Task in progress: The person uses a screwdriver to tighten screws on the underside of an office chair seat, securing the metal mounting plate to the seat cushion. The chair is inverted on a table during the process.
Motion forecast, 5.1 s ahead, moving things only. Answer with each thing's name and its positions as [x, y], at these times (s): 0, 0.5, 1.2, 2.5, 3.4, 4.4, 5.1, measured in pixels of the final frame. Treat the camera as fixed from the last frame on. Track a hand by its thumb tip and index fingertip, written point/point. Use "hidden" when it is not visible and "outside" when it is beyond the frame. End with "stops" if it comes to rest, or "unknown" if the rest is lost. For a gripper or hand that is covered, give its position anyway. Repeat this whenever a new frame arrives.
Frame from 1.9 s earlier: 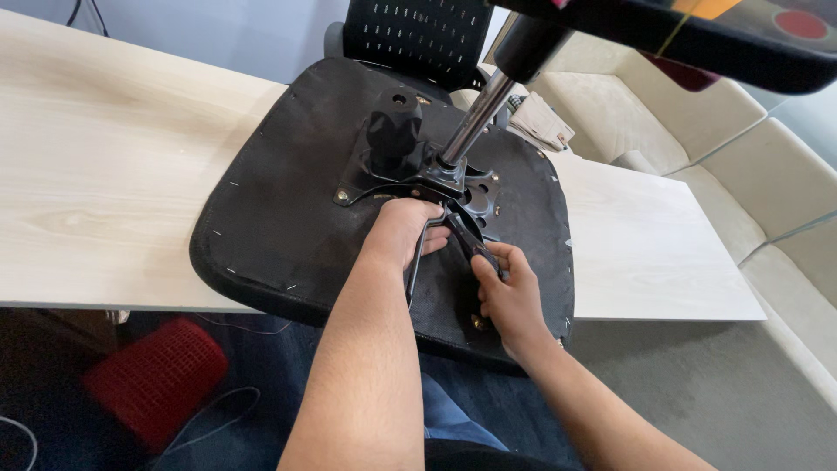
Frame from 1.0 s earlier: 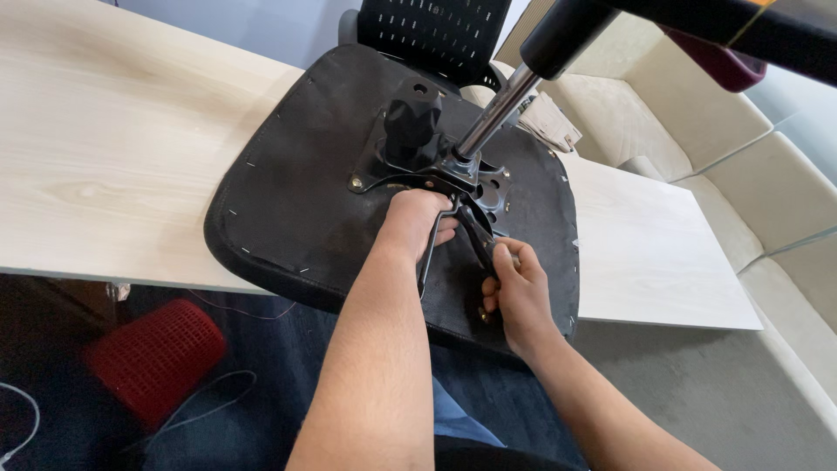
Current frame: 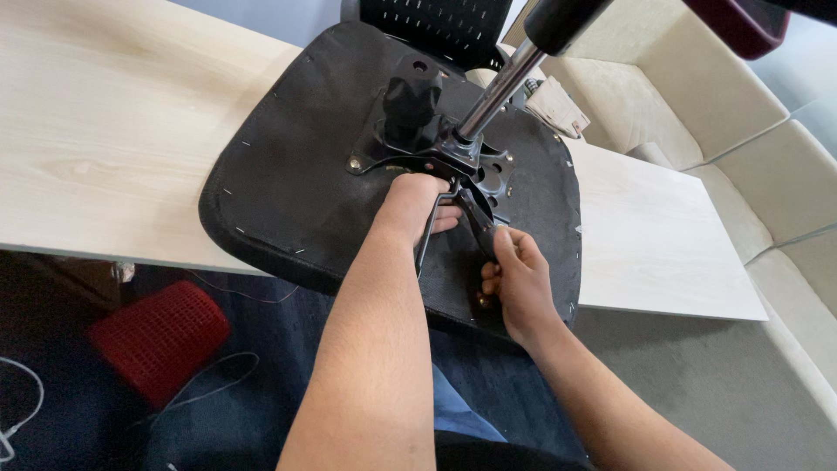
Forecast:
right hand: [501, 231]/[489, 235] [486, 239]/[490, 229] [502, 221]/[486, 251] [502, 233]/[491, 233] [517, 232]/[488, 238] [482, 245]/[486, 229] [503, 238]/[486, 230]

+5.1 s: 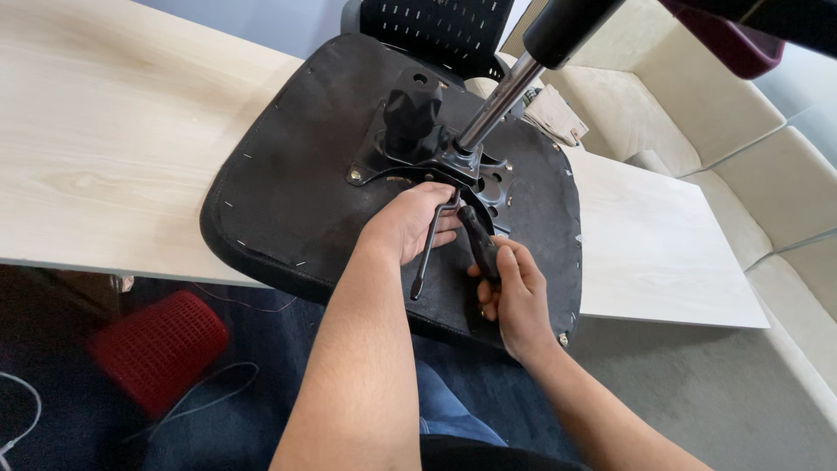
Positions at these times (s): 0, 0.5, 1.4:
black-handled screwdriver: [479, 241] [481, 241] [455, 252]
left hand: [447, 186]/[463, 193] [447, 184]/[463, 193] [465, 201]/[459, 189]
right hand: [504, 249]/[487, 240] [511, 251]/[495, 241] [471, 292]/[479, 243]

